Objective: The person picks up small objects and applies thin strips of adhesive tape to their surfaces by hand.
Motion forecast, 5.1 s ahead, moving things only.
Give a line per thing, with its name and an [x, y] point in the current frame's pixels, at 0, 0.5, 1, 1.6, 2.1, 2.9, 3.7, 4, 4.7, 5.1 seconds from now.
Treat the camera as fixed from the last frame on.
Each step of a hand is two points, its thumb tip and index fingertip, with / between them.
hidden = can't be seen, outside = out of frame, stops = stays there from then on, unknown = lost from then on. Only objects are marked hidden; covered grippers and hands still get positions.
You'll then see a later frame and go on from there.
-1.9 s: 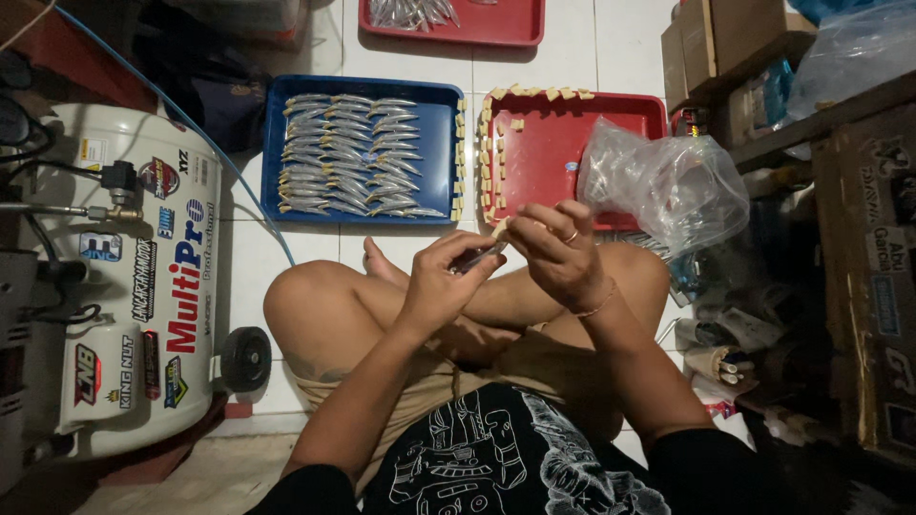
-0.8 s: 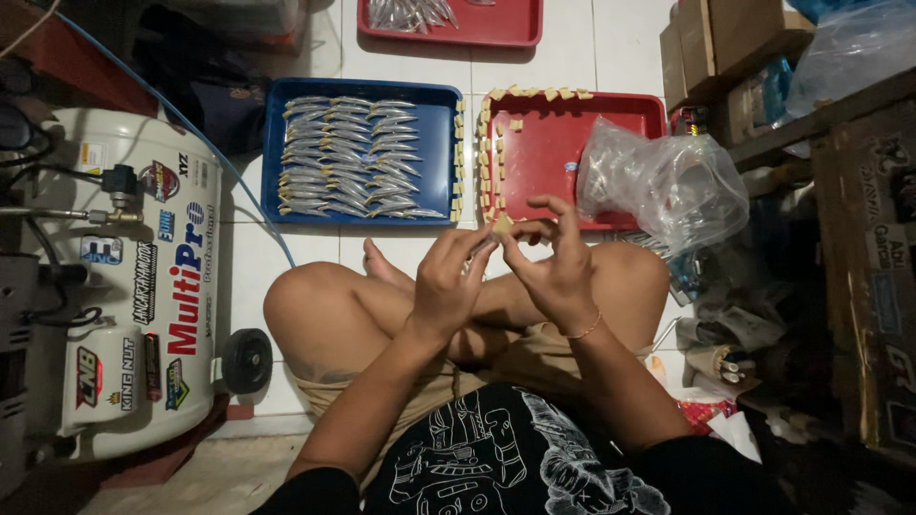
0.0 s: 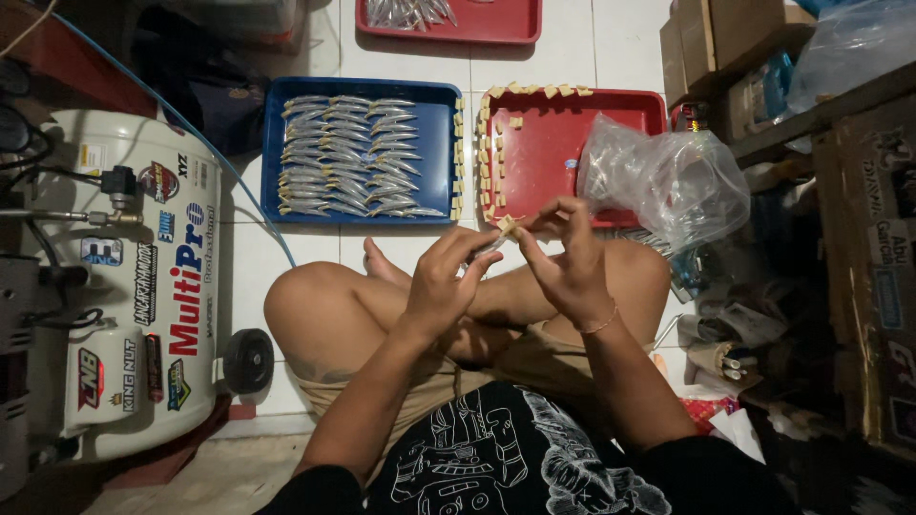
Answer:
silver fishing lure: [484, 249] [493, 248] [490, 246] [487, 273] [486, 268] [480, 259] [437, 185] [434, 190] [429, 200] [429, 200]
piece of yellow masking tape: [505, 225] [510, 225] [504, 224] [501, 234] [505, 227] hidden [421, 179] hidden hidden hidden
left hand: [502, 254]/[500, 233] [506, 255]/[501, 233] [499, 248]/[495, 228] [487, 244]/[501, 247] [485, 245]/[505, 249] [481, 240]/[489, 235] [246, 222]/[261, 200] [283, 255]/[295, 247] [261, 239]/[272, 225] [476, 200]/[479, 193]
right hand: [518, 231]/[541, 213] [517, 235]/[547, 203] [526, 201]/[551, 175] [504, 234]/[531, 190] [512, 228]/[523, 182] [487, 260]/[484, 244] [442, 204]/[450, 187] [423, 195]/[426, 193] [724, 158]/[727, 162] [639, 189]/[662, 176]

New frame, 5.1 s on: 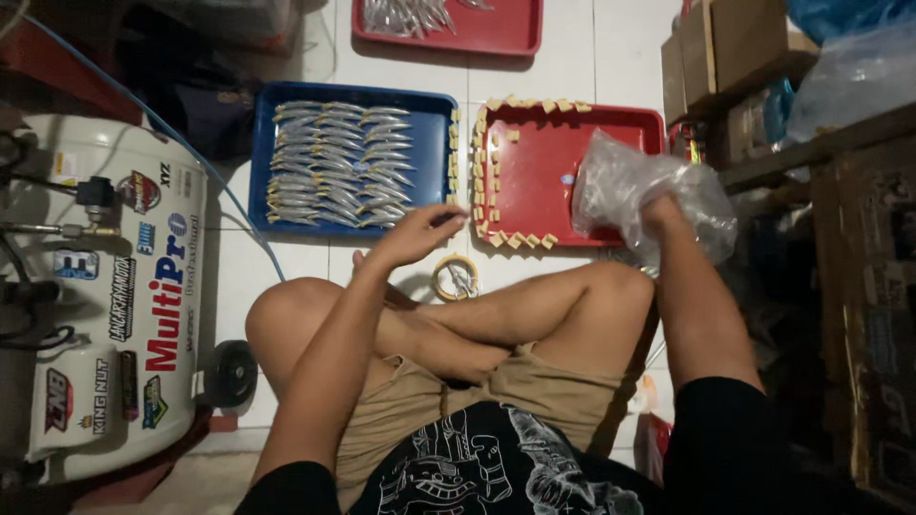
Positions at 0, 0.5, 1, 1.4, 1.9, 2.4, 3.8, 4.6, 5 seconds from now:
silver fishing lure: hidden hidden [528, 253] [502, 282] [503, 282] [431, 231] [441, 245] [500, 291] [490, 313]
piece of yellow masking tape: hidden hidden hidden hidden hidden [551, 242] hidden [529, 254] [500, 261]
left hand: [467, 219]/[470, 210] [438, 215]/[439, 208] [524, 259]/[530, 239] [496, 285]/[502, 264] [497, 286]/[502, 263] [441, 222]/[440, 212] [449, 234]/[446, 224] [491, 270]/[511, 267] [487, 282]/[513, 285]
right hand: [635, 204]/[660, 191] [683, 214]/[683, 213] [541, 257]/[547, 246] [499, 278]/[514, 262] [497, 278]/[513, 262] [551, 192]/[567, 175] [550, 240]/[544, 221] [527, 258]/[529, 243] [504, 266]/[505, 256]

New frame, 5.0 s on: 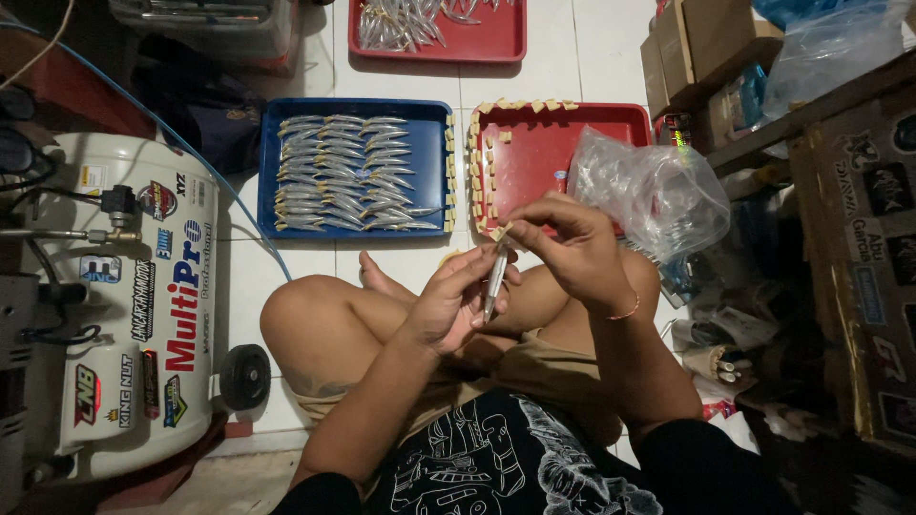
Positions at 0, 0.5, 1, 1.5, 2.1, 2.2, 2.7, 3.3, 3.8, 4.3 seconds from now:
silver fishing lure: [495, 282] [493, 283] [489, 276] [477, 255] [476, 252] [474, 253] [481, 252] [468, 259] [474, 248] [477, 245]
left hand: [491, 252]/[514, 255] [492, 253]/[514, 256] [488, 252]/[502, 256] [485, 243]/[484, 232] [501, 249]/[489, 233] [499, 252]/[489, 235] [499, 254]/[489, 238] [489, 245]/[488, 236] [498, 247]/[487, 230] [490, 245]/[481, 222]
right hand: [505, 229]/[505, 221] [502, 234]/[499, 226] [497, 242]/[510, 232] [508, 234]/[509, 236] [505, 215]/[501, 221] [501, 223]/[493, 229] [502, 231]/[505, 224] [483, 239]/[499, 238] [509, 221]/[504, 219] [525, 210]/[514, 198]

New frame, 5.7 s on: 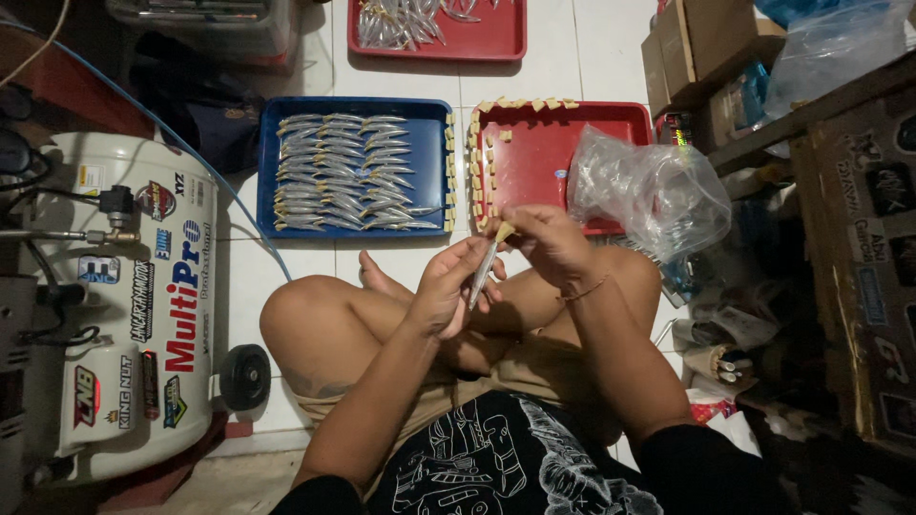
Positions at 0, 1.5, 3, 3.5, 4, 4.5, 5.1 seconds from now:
silver fishing lure: [482, 272] [450, 157] [427, 203] [419, 202] stops
silver fishing lure: hidden hidden hidden hidden hidden [555, 232] [491, 255]
left hand: [482, 244]/[501, 245] [421, 158]/[431, 152] [423, 202]/[418, 208] [411, 182]/[407, 182] [423, 198]/[419, 197] [492, 226]/[500, 209] [478, 232]/[500, 242]
right hand: [504, 210]/[498, 224] [467, 169]/[467, 155] [660, 141]/[664, 136] [637, 197]/[636, 191] [652, 202]/[651, 200] [560, 242]/[576, 218] [530, 232]/[530, 201]

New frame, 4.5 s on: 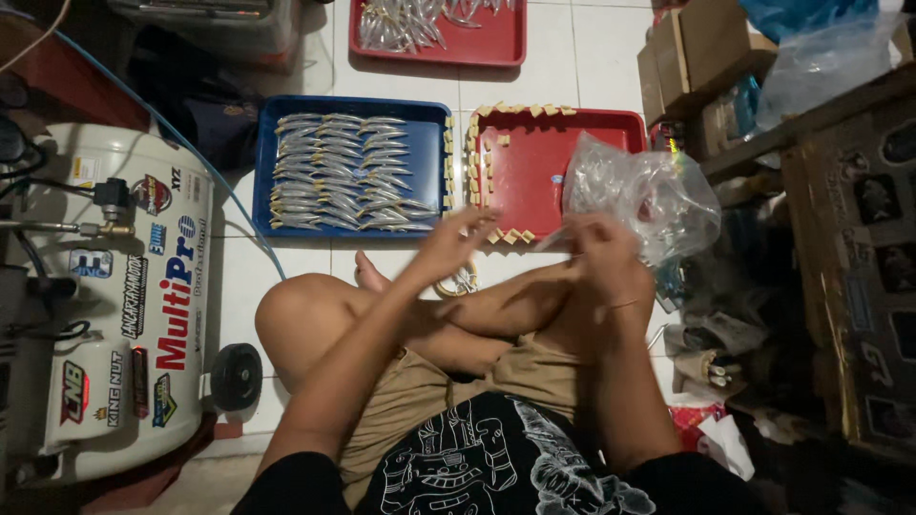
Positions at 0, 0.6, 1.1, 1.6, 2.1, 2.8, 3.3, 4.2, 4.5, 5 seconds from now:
silver fishing lure: [554, 237] [492, 259] [500, 270] [492, 269] [496, 265] [493, 288] [494, 287] [482, 261] stops
piece of yellow masking tape: [528, 236] [528, 236] [525, 237] [550, 250] [517, 237] [501, 241] [502, 241] [498, 226] stops
left hand: [493, 230]/[501, 214] [480, 236]/[501, 246] [485, 252]/[507, 262] [480, 256]/[502, 250] [488, 249]/[507, 249] [491, 260]/[513, 272] [493, 260]/[514, 272] [483, 250]/[490, 238] [485, 250]/[489, 238] [495, 257]/[490, 241]
right hand: [558, 248]/[574, 225] [528, 237]/[528, 207] [534, 232]/[525, 228] [549, 258]/[552, 241] [523, 229]/[524, 215] [501, 242]/[501, 228] [499, 239]/[500, 229] [508, 237]/[508, 239] [507, 236]/[504, 235] [510, 222]/[505, 223]

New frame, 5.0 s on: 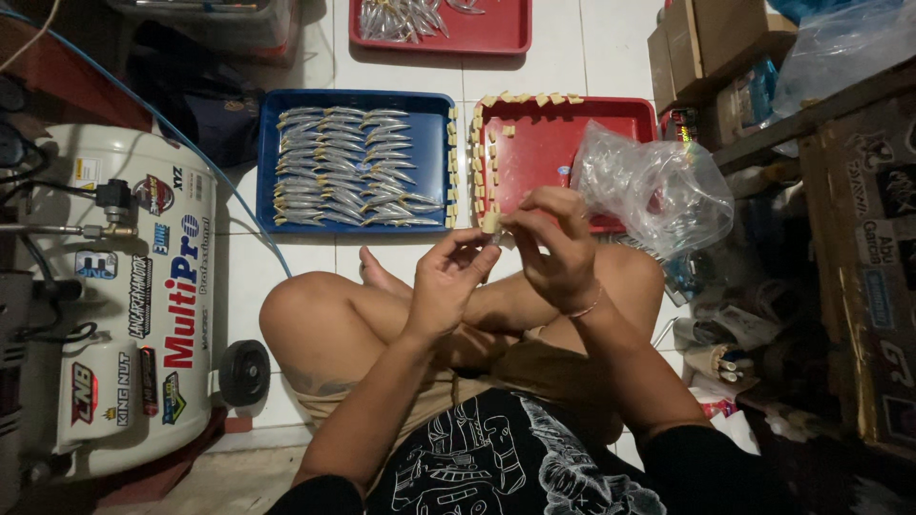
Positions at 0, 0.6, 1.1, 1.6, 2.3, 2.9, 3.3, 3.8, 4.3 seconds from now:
silver fishing lure: [481, 253] [483, 255] [492, 251] [494, 251] [485, 247] [492, 247] [461, 231] [488, 245] [489, 254]
piece of yellow masking tape: [491, 222] [495, 227] [507, 228] [505, 227] [504, 224] [509, 225] [468, 205] [497, 218] [506, 216]
left hand: [498, 252]/[492, 235] [497, 262]/[489, 246] [499, 259]/[497, 243] [508, 259]/[503, 242] [501, 243]/[493, 223] [503, 253]/[498, 231] [462, 240]/[457, 217] [497, 252]/[491, 228] [483, 243]/[493, 228]
right hand: [511, 217]/[506, 219] [503, 232]/[502, 234] [539, 202]/[543, 192] [515, 226]/[534, 184] [514, 231]/[537, 193] [514, 233]/[546, 197] [518, 230]/[551, 190] [499, 216]/[498, 215] [502, 226]/[502, 211]

